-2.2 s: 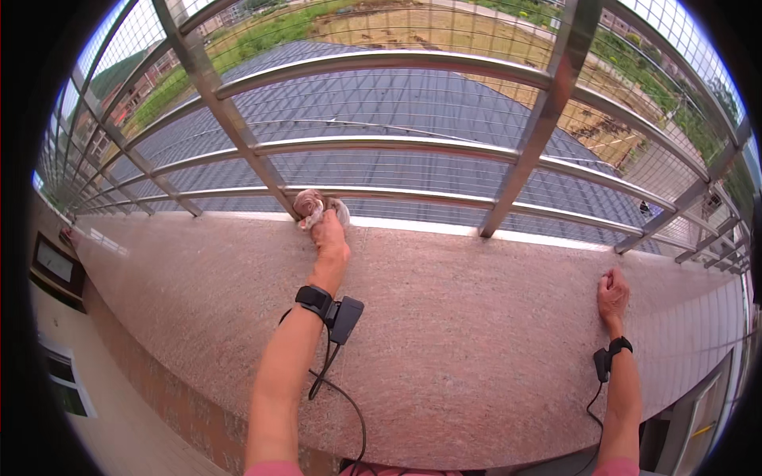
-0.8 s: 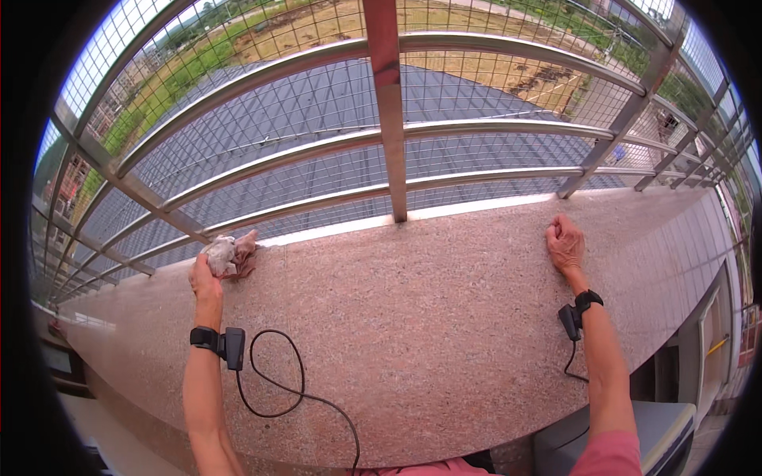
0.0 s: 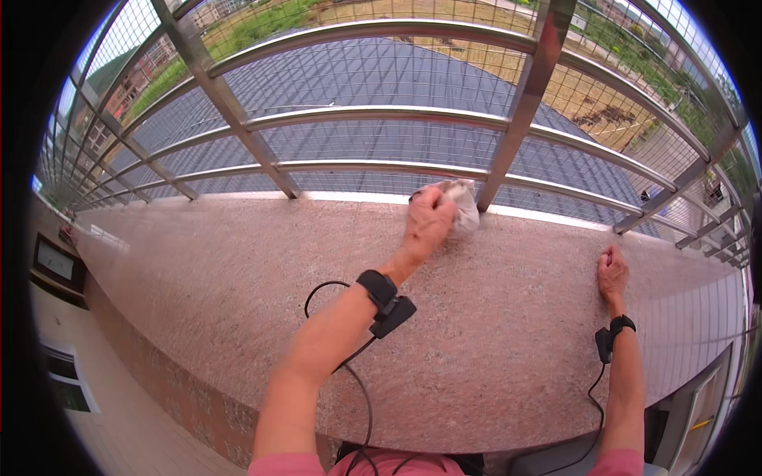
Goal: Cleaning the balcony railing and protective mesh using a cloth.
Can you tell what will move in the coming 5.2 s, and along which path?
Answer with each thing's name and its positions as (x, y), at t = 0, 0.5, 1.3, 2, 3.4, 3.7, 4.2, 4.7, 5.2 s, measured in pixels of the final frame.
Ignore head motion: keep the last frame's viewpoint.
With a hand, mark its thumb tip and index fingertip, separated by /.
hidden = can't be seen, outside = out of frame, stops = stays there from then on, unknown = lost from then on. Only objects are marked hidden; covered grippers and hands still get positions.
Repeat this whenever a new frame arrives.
pinkish-brown cloth: (456, 205) (308, 198) (336, 233) (337, 238) (143, 27) (143, 49) (204, 74) (267, 140) (293, 208)
left hand: (449, 206)/(446, 208) (270, 190)/(275, 192) (294, 268)/(289, 243) (204, 233)/(200, 224) (199, 244)/(192, 232) stops
right hand: (607, 256)/(608, 256) (592, 272)/(596, 273) (574, 278)/(581, 282) (389, 231)/(411, 218) unknown

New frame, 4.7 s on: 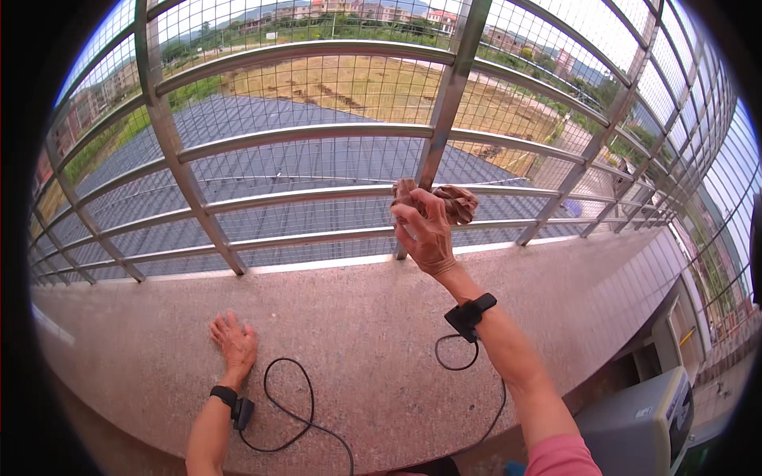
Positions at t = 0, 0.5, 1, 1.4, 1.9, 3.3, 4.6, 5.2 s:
pinkish-brown cloth: (436, 205) (400, 269) (403, 277) (428, 185) (390, 217) (439, 82) (247, 122) (397, 150)
left hand: (247, 330)/(230, 315) (247, 328)/(230, 312) (251, 327)/(232, 312) (254, 326)/(233, 310) stops
right hand: (403, 225)/(400, 216) (410, 268)/(410, 251) (391, 284)/(388, 260) (436, 159)/(431, 137) (397, 208)/(408, 186) (443, 59)/(466, 38) (281, 113)/(275, 95) (401, 144)/(416, 124)

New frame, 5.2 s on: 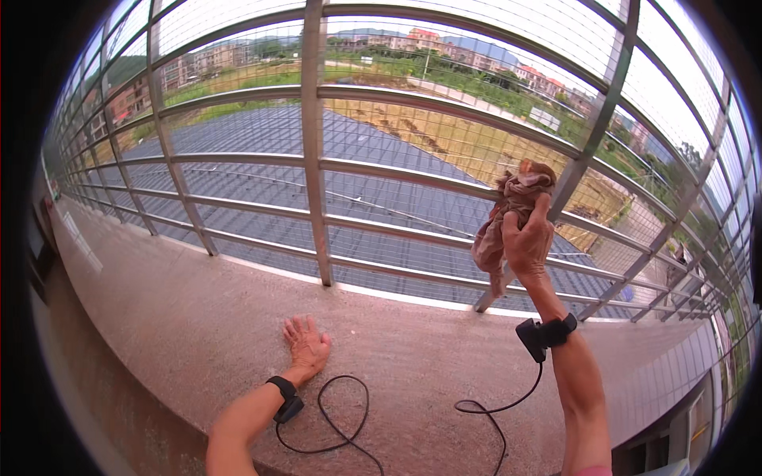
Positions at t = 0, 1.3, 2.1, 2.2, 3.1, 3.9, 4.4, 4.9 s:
pinkish-brown cloth: (510, 217) (314, 118) (315, 266) (321, 266) (336, 271) (442, 255) (480, 283) (442, 285)
right hand: (513, 212)/(528, 197) (309, 124)/(311, 99) (314, 278)/(314, 260) (316, 279)/(319, 266) (335, 276)/(344, 279) (448, 257)/(457, 252) (480, 280)/(487, 269) (434, 281)/(439, 278)

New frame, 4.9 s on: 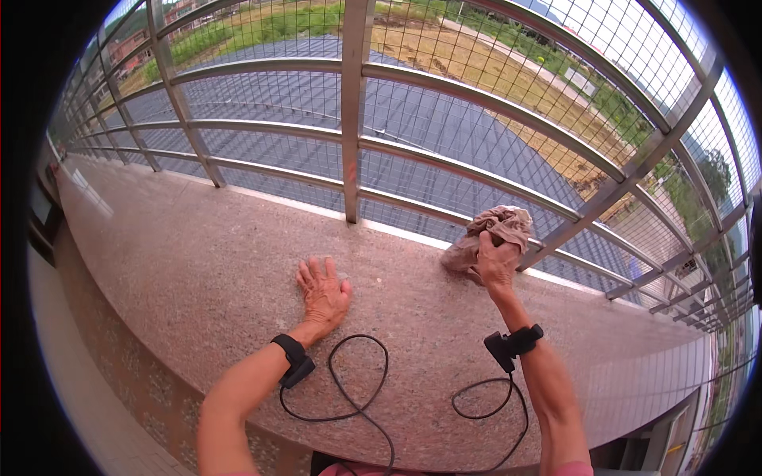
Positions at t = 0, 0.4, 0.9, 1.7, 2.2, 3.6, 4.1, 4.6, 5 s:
pinkish-brown cloth: (488, 238) (371, 202) (479, 259) (440, 246) (338, 237) (358, 234) (367, 244) (372, 245) outside
left hand: (343, 285)/(324, 259) (348, 286)/(331, 260) (338, 284)/(321, 259) (345, 285)/(328, 260) (341, 286)/(324, 258) (354, 289)/(340, 265) (357, 259)/(345, 240) (366, 247)/(372, 234) outside
right hand: (480, 232)/(485, 229) (356, 200)/(366, 199) (496, 259)/(501, 245) (444, 228)/(440, 233) (351, 234)/(349, 236) (356, 244)/(354, 242) (381, 256)/(379, 248) (448, 287)/(445, 280) (444, 295)/(444, 290)

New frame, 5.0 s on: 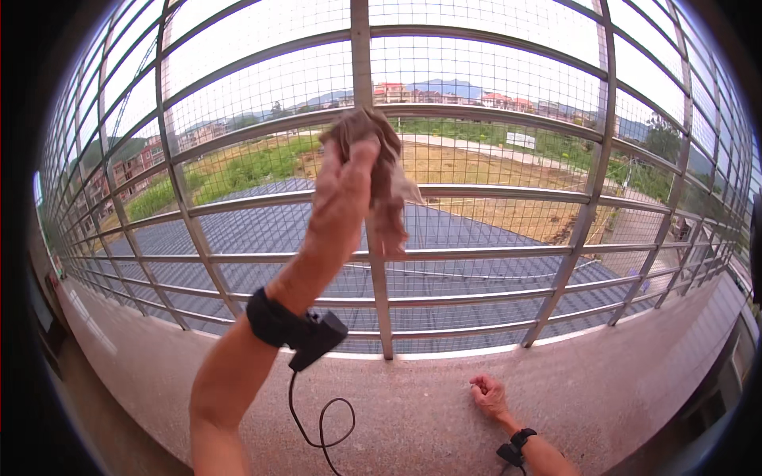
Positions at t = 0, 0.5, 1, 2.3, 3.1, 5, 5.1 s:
pinkish-brown cloth: (375, 167) (378, 87) (395, 112) (538, 196) (358, 110) (308, 180) (299, 188)
left hand: (374, 146)/(373, 133) (379, 117)/(384, 83) (369, 140)/(386, 102) (539, 209)/(548, 203) (353, 124)/(357, 81) (314, 196)/(327, 165) (304, 199)/(314, 166)

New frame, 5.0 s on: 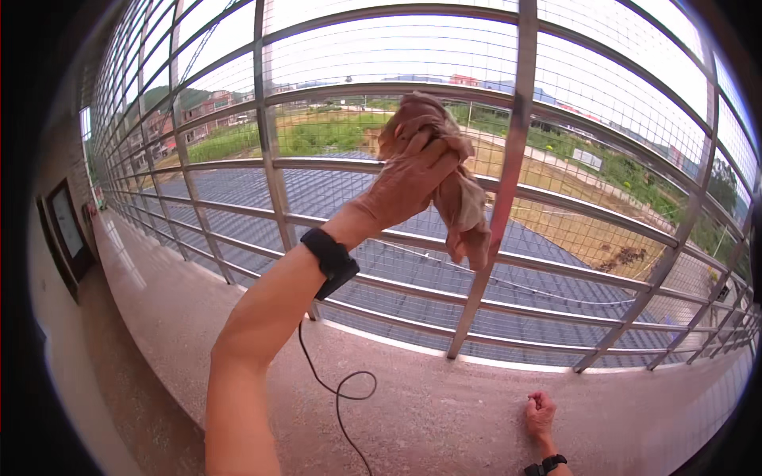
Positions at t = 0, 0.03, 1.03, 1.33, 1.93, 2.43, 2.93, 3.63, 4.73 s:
pinkish-brown cloth: (441, 161) (428, 167) (505, 201) (412, 228) (322, 234) (471, 254) (310, 214) (328, 268) (310, 256)
left hand: (441, 180)/(468, 151) (428, 180)/(453, 148) (508, 211)/(524, 168) (409, 241)/(425, 223) (323, 227)/(321, 201) (472, 258)/(494, 244) (297, 215)/(306, 197) (341, 259)/(329, 247) (301, 251)/(294, 239)

